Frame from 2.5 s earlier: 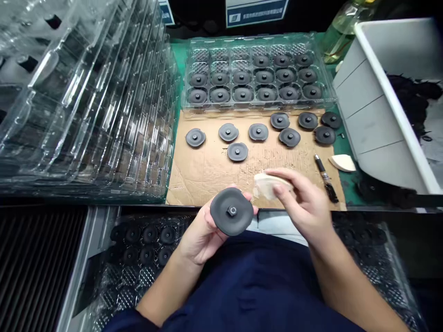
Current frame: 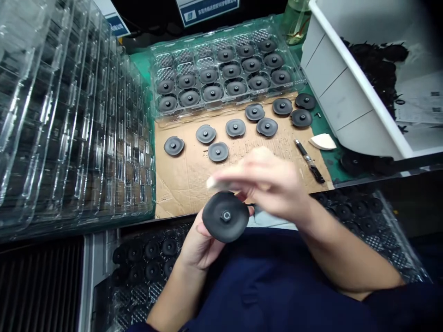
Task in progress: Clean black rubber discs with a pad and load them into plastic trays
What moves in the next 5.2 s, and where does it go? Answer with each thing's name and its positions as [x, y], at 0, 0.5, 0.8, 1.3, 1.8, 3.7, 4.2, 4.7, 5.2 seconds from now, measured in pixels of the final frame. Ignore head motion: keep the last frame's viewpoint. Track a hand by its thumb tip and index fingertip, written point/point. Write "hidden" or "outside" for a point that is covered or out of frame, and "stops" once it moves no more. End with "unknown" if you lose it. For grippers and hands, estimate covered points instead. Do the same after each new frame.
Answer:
black rubber disc: hidden [214, 208] [235, 207] [236, 222] [254, 236] [265, 232] hidden outside outside
white triangular cleaning pad: [216, 182] [246, 172] stops
right hand: [235, 185]/[215, 187] [252, 176]/[239, 177] [252, 190]/[242, 191] [244, 230]/[237, 223] [266, 251]/[264, 241] [296, 178]/[286, 179] unknown

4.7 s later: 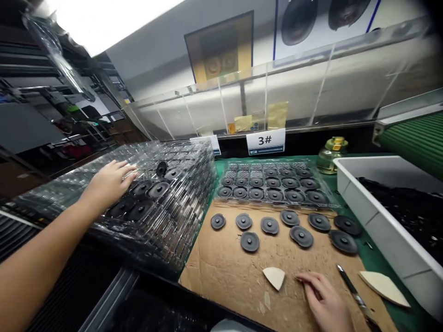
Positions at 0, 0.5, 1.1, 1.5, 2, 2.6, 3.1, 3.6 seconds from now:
black rubber disc: [149, 168] [161, 166] [152, 174] hidden hidden hidden hidden hidden
black rubber disc: hidden hidden hidden outside outside outside [262, 325] [242, 296]
right hand: [305, 282]/[297, 278] [305, 282]/[297, 279] [307, 282]/[299, 281] [305, 275]/[294, 277] outside [415, 200]/[413, 142] outside/[258, 292] [272, 286]/[271, 266]

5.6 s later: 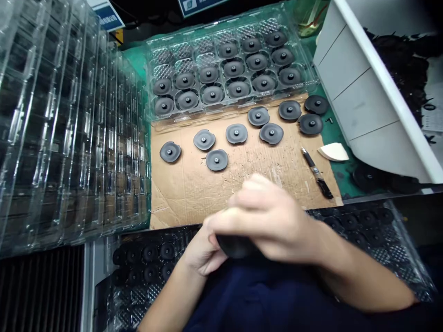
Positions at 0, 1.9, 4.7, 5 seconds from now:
white triangular cleaning pad: hidden hidden [219, 264] [248, 208]
black rubber disc: [237, 242] hidden [221, 258] [219, 262]
right hand: [238, 212]/[215, 218] [255, 209]/[230, 220] [241, 281]/[211, 277] [254, 210]/[239, 203]

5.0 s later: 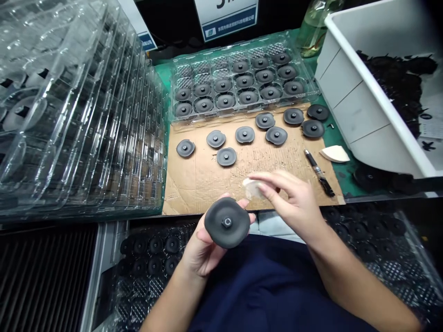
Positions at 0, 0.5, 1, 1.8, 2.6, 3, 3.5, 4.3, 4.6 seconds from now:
white triangular cleaning pad: [253, 188] [282, 197] [243, 207] [282, 216] [246, 211] [266, 197] [268, 200] [260, 198] [235, 198]
black rubber disc: [227, 222] [240, 225] [240, 223] [241, 222] [238, 216] [237, 213] [240, 213] [236, 206] [240, 199]
left hand: [208, 231]/[231, 197] [222, 235]/[241, 201] unknown
right hand: [258, 187]/[244, 182] [277, 204]/[263, 192] [253, 217]/[232, 209] [280, 230]/[264, 206] [263, 221]/[238, 220] [269, 193]/[258, 188] [269, 202]/[259, 194] [265, 192]/[258, 188] [259, 206]/[241, 191]

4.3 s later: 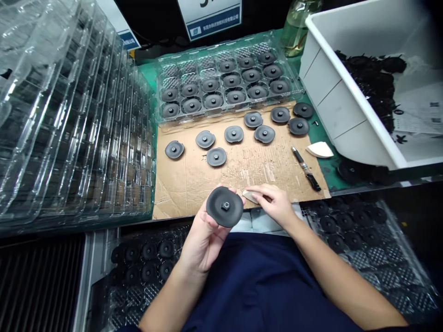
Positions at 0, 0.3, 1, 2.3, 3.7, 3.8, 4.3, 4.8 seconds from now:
white triangular cleaning pad: [251, 196] [218, 201] [224, 198] [207, 173] [229, 192] [231, 193] [251, 183] [251, 183]
black rubber disc: [225, 207] [228, 200] hidden [227, 187] [236, 235] [234, 236] [224, 224] [240, 214]
left hand: [215, 213]/[221, 187] [230, 206]/[229, 184] unknown
right hand: [256, 190]/[248, 187] [245, 206]/[227, 192] [245, 204]/[224, 208] [227, 158]/[209, 166] [239, 227]/[211, 235] [245, 192]/[224, 196] [261, 200]/[248, 198] [262, 215]/[252, 198]

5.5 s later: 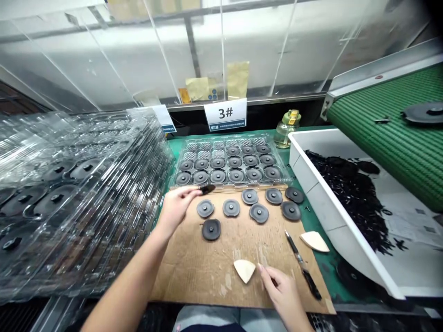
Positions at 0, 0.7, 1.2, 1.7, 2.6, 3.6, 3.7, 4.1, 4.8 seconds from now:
black rubber disc: [206, 189] [217, 150] stops
black rubber disc: [425, 113] [425, 113] [434, 103] outside outside [208, 257] [207, 257] [205, 258] [196, 261]
small black rubber scrap: [307, 208] [307, 208] hidden hidden hidden hidden hidden hidden [352, 188]
left hand: [199, 192]/[201, 194] [218, 142]/[217, 141] [210, 289]/[216, 276] outside/[187, 329] outside [199, 262]/[205, 240] [198, 262]/[205, 241] [194, 262]/[204, 240] [184, 262]/[194, 245]

